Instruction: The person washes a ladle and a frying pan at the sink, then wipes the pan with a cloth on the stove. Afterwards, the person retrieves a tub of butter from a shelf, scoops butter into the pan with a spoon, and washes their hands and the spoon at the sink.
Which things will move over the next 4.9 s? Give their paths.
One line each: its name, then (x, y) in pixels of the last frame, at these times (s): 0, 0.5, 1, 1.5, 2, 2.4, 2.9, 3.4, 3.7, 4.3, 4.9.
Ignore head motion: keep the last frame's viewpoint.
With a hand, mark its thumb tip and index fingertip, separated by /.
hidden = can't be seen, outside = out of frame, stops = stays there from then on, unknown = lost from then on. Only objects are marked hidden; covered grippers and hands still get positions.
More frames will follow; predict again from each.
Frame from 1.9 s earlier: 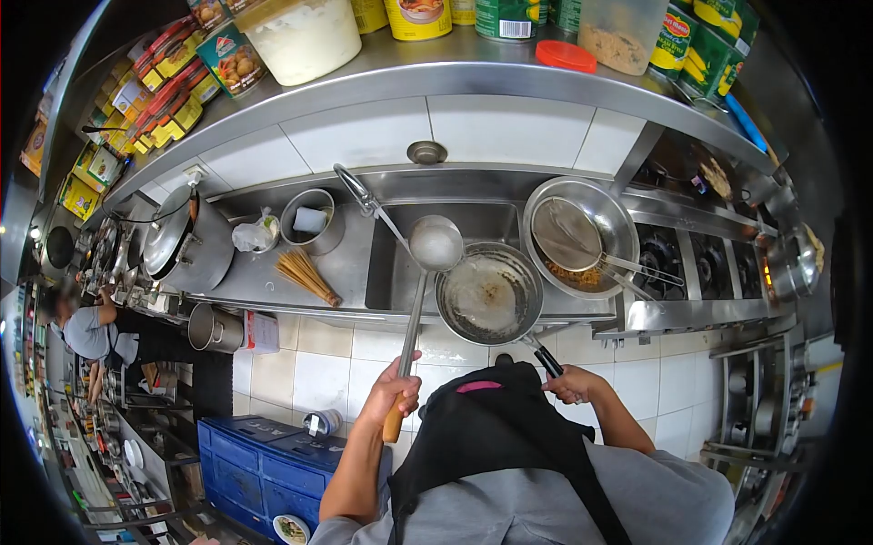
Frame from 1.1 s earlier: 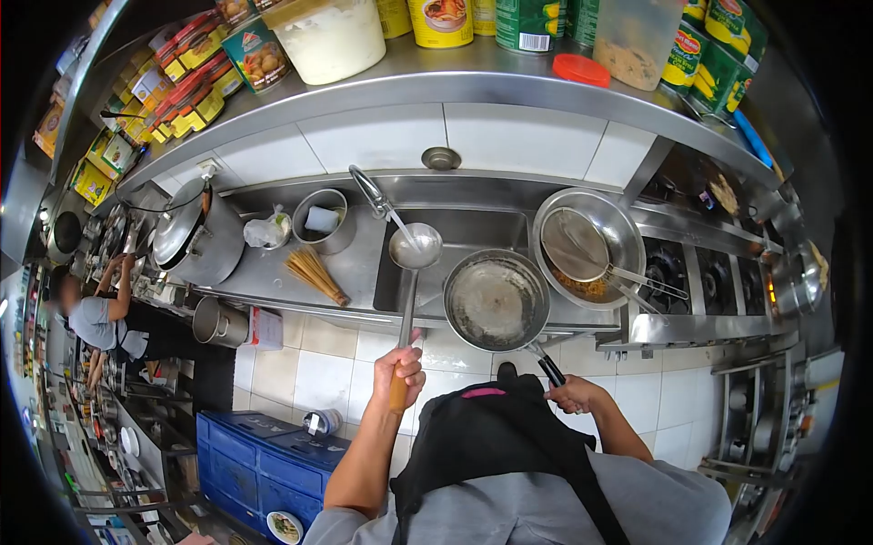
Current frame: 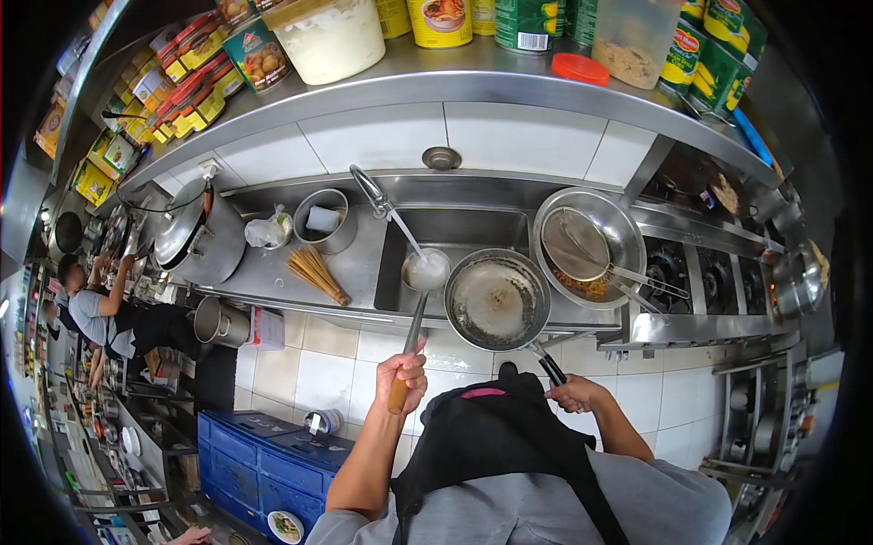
steel ladle with wooden handle: (420, 308) (421, 310) (416, 314) (425, 311) (435, 305) (414, 306) (422, 306) (384, 294) (389, 264) (398, 296) (445, 354)
stained frying pan with black handle: (496, 300) (497, 299) (497, 299) (499, 298) (501, 297) (502, 296) (503, 296) (504, 298) (506, 297) (498, 317) (566, 370)
left hand: (409, 351)/(422, 339) (408, 353)/(422, 341) (407, 362)/(420, 349) (408, 390)/(422, 367) (427, 397)/(433, 370) (396, 393)/(408, 367) (418, 400)/(421, 373) (387, 366)/(380, 343) (378, 330)/(377, 295) (410, 359)/(403, 332) (494, 435)/(490, 422)

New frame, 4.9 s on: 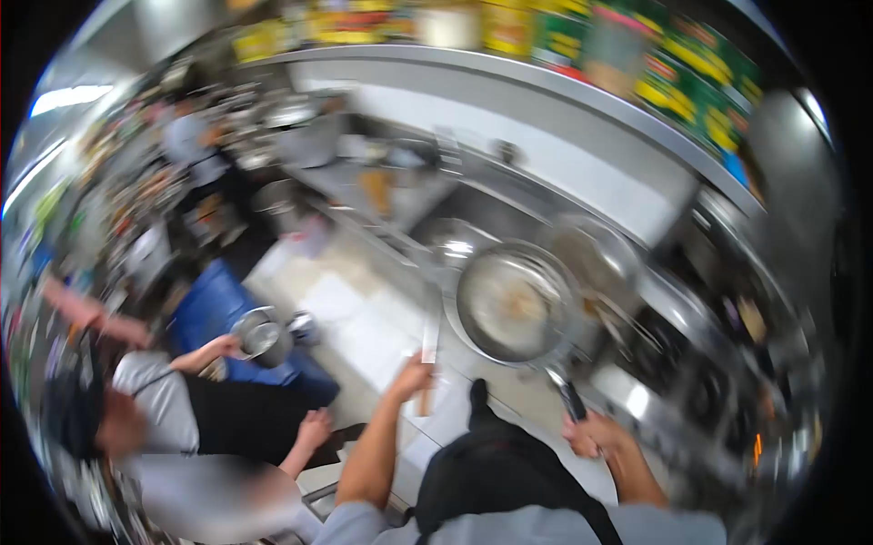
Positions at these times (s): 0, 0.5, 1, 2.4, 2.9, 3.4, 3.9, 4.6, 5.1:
steel ladle with wooden handle: (436, 293) (469, 417) (568, 455) (688, 379) (685, 388) stops
stained frying pan with black handle: (513, 302) (654, 344) (706, 337) (662, 342) stops
blue gas lighter: (735, 166) (735, 166) (735, 166) (735, 166) (741, 168) (749, 169) (625, 392) (624, 439) (721, 147)
left hand: (431, 363)/(435, 351) (453, 489)/(456, 479) (541, 523)/(543, 514) (756, 381)/(763, 365) (717, 130)/(707, 114) (749, 187)/(748, 154) (633, 399)/(629, 388) (634, 443)/(633, 426) (724, 139)/(720, 126)
right hand: (565, 429)/(575, 424) (661, 477)/(668, 474) (708, 432)/(713, 430) (685, 439)/(673, 436) (605, 423)/(597, 425) (607, 398)/(605, 400) (617, 431)/(609, 428) (664, 435)/(659, 436) (667, 443)/(661, 452)

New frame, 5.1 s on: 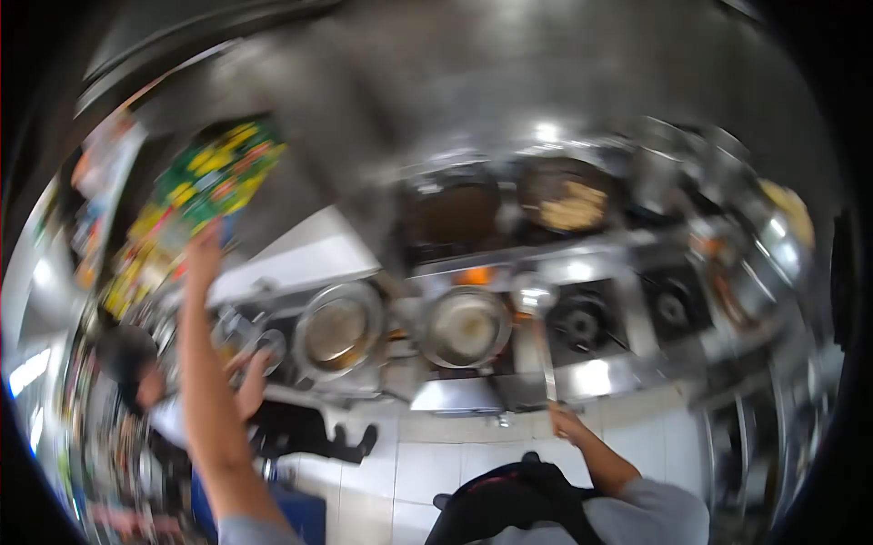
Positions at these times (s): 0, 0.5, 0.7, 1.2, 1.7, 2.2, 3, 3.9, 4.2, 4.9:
blue gas lighter: (226, 229) (226, 236) (226, 240) (226, 248) stops
left hand: (214, 230)/(216, 217) (414, 433)/(402, 418) (477, 477)/(470, 466) (491, 518)/(488, 511) (562, 490)/(558, 485) (655, 438)/(652, 435) (658, 431)/(653, 430) (594, 511)/(594, 506) (581, 505)/(579, 503) (575, 543)/(570, 544)
right hand: (548, 407)/(551, 418) (580, 484)/(580, 491) (585, 497)/(578, 505) (643, 467)/(644, 467) (803, 319)/(799, 322) (811, 242)/(811, 244) (807, 243)/(807, 243) (724, 443)/(722, 445) (731, 446)/(727, 450) (705, 443)/(703, 445)

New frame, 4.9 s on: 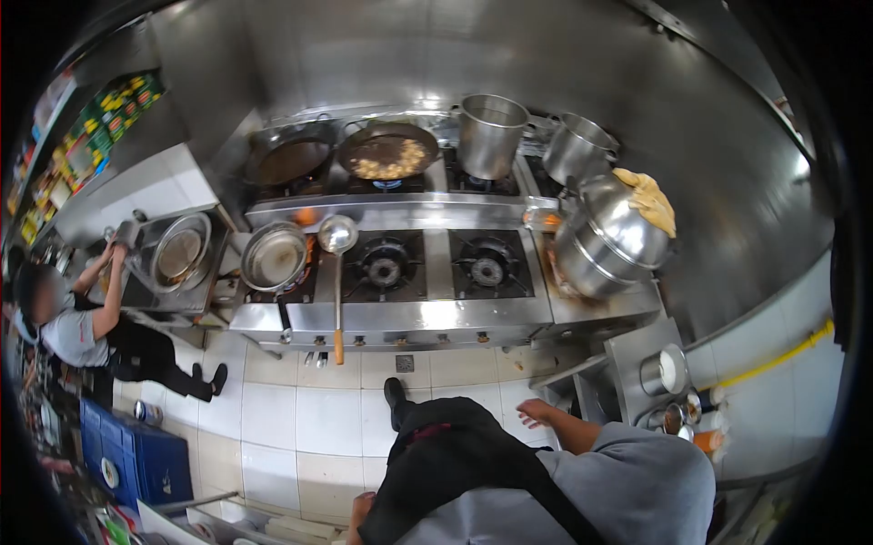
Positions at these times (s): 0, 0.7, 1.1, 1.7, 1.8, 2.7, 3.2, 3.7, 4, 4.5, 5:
grey frying pan with black handle: hidden hidden hidden hidden hidden (329, 325) (332, 364) (271, 492) (260, 519) (261, 508) (259, 460)
brown cloth: hidden hidden outside outside outside outside outside outside (258, 502) (279, 502) (264, 464)
left hand: (380, 490)/(377, 492) (343, 483)/(347, 483) (299, 473)/(300, 469) (391, 484)/(390, 481) (414, 487)/(412, 485) (402, 504)/(392, 507) outside outside (265, 506)/(250, 497) (287, 506)/(273, 498) (267, 467)/(260, 460)
right hand: (515, 405)/(516, 408) (574, 240)/(583, 217) (499, 134)/(500, 106) (383, 453)/(388, 449) (400, 456)/(403, 452) (328, 336)/(326, 338) (356, 403)/(360, 402) (334, 474)/(333, 465) (335, 496)/(328, 486) (335, 483)/(326, 476) (356, 453)/(345, 444)

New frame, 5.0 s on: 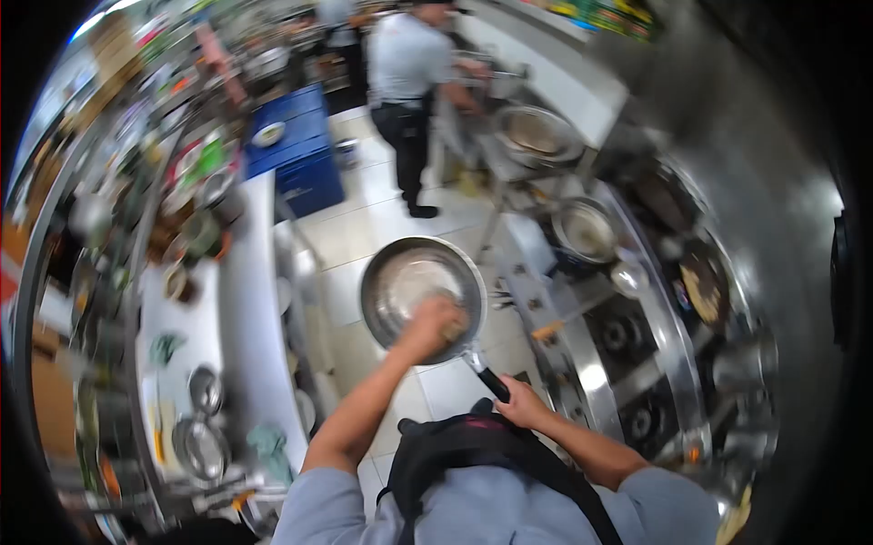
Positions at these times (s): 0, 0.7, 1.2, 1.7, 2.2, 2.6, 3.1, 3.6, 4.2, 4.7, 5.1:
grey frying pan with black handle: (423, 298) (626, 333) (628, 322) stops
brown cloth: (447, 316) (535, 382) (623, 411) (619, 411) stops
left hand: (438, 317)/(445, 309) (553, 385)/(551, 382) (649, 380)/(654, 361) (401, 343)/(399, 336) (327, 347)/(327, 352) (367, 256)/(368, 252) (486, 8)/outside outside outside outside outside
right hand: (496, 398)/(499, 384) (598, 401)/(601, 396) (660, 408)/(647, 395) (600, 366)/(609, 362) (546, 321)/(551, 321) (535, 353)/(525, 359) (510, 223)/(506, 234) (507, 177)/(507, 189) (502, 169)/(506, 180) (490, 171)/(497, 182) (479, 129)/(481, 137)

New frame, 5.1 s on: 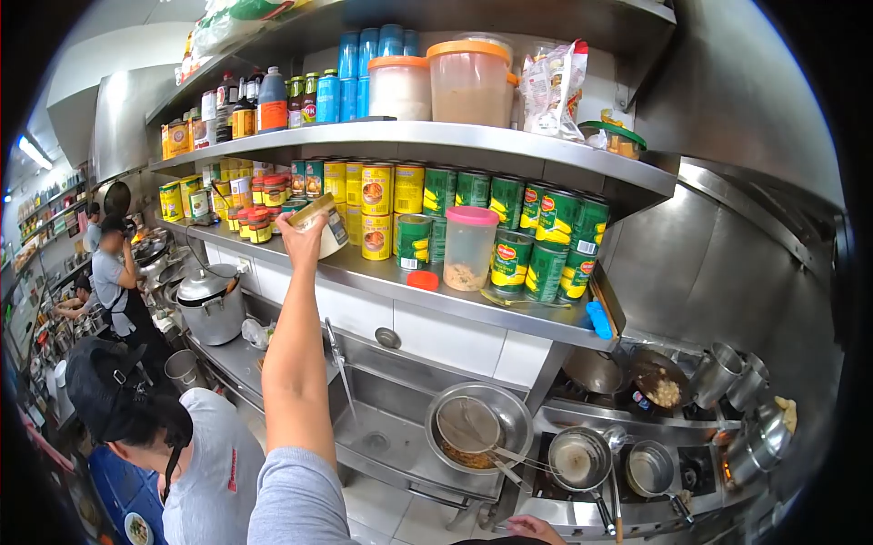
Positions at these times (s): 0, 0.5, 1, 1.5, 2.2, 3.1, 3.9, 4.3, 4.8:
plastic butter tub: (322, 230) (357, 252) (552, 520) (617, 540) outside outside outside outside (685, 515)
round gold tub lid: (311, 211) (332, 231) (535, 514) (577, 484) (635, 529) stops
white plastic spoon: hidden hidden hidden hidden outside outside outside outside (713, 500)
left hand: (326, 211)/(294, 209) (344, 251)/(311, 236) (544, 534)/(561, 483) (640, 493)/(641, 485) outside outside outside (727, 541)/(726, 540) (711, 487)/(707, 489)
right hand: (518, 528)/(513, 525) (488, 430)/(462, 413) (584, 503)/(555, 490) outside/(638, 525) outside outside outside outside (709, 523)/(701, 510)

